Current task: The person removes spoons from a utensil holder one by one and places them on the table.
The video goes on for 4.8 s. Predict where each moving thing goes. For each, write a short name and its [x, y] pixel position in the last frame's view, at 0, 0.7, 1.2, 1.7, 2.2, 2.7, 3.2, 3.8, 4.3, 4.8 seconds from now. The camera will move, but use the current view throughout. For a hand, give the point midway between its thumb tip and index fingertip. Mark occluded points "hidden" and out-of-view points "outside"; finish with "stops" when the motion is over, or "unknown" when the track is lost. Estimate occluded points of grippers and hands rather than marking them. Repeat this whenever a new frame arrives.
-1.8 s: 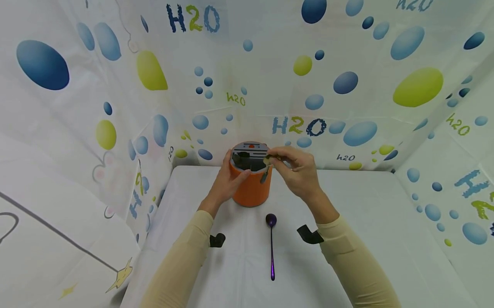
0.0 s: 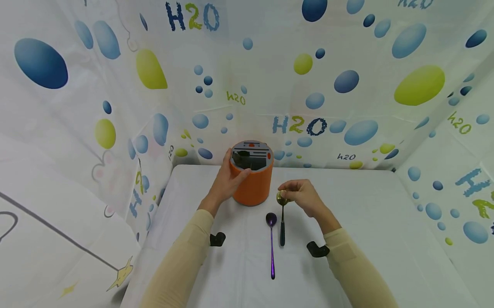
gold spoon with dark green handle: [283, 219] [284, 233] [283, 236] [284, 239] [285, 243] stops
right hand: [274, 192] [276, 204] [276, 207] [275, 211] [275, 215] stops

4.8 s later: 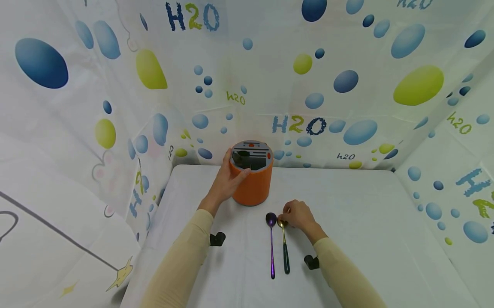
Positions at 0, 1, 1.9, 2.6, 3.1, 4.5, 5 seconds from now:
right hand: [275, 216] [269, 203] [268, 187] [263, 176] [259, 171] [245, 161] [236, 160]

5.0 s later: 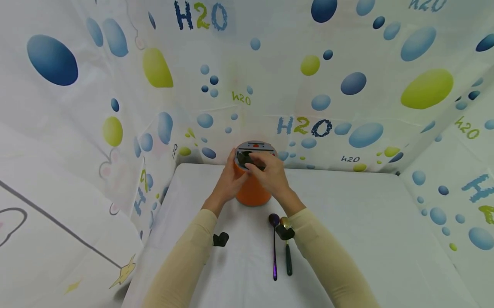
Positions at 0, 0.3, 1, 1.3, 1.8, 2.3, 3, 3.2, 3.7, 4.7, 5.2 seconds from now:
long black metal spoon: [246, 158] [246, 158] [246, 159] [247, 159] [246, 160] [246, 160] [247, 159] [251, 159] [254, 157] [259, 151] [263, 149]
right hand: [241, 160] [239, 159] [235, 158] [234, 157] [234, 158] [233, 157] [239, 153] [243, 150] [246, 146] [256, 133] [260, 129]

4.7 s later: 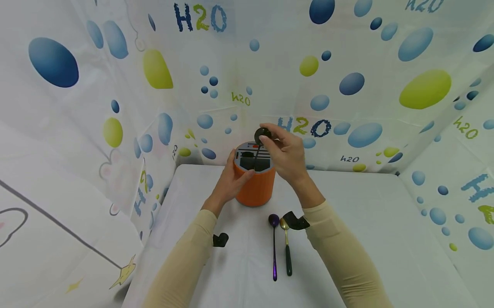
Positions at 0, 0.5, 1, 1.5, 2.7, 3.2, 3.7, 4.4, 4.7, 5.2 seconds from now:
long black metal spoon: [258, 151] [261, 149] [266, 150] [269, 162] [280, 182] [283, 191] [285, 195] [288, 202] [290, 205] [294, 214]
right hand: [254, 133] [258, 129] [262, 129] [264, 139] [274, 158] [278, 165] [279, 168] [280, 174] [281, 175] [283, 182]

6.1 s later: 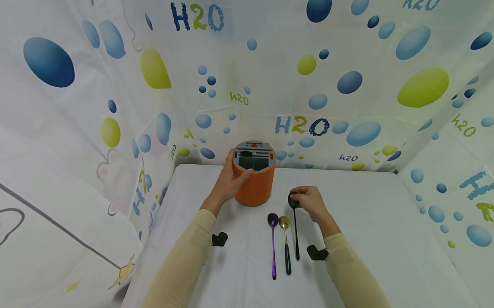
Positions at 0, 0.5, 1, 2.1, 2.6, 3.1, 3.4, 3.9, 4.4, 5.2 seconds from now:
long black metal spoon: [296, 226] [296, 231] [297, 238] [298, 244] [296, 243] [297, 243] [297, 243] [297, 243] [297, 243] [301, 244]
right hand: [285, 194] [286, 198] [287, 206] [288, 212] [288, 212] [289, 214] [289, 215] [290, 216] [290, 216] [291, 208]

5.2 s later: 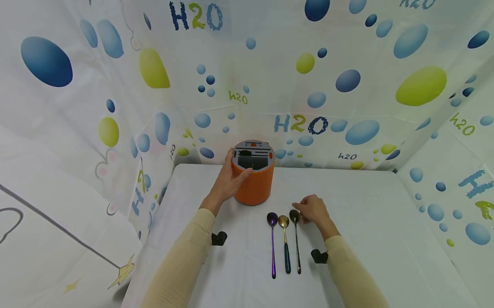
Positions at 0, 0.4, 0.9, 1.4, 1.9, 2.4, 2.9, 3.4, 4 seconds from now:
right hand: [290, 207] [284, 181] [273, 166] [260, 161] [251, 155] [245, 151] [241, 151] [238, 151] [234, 152]

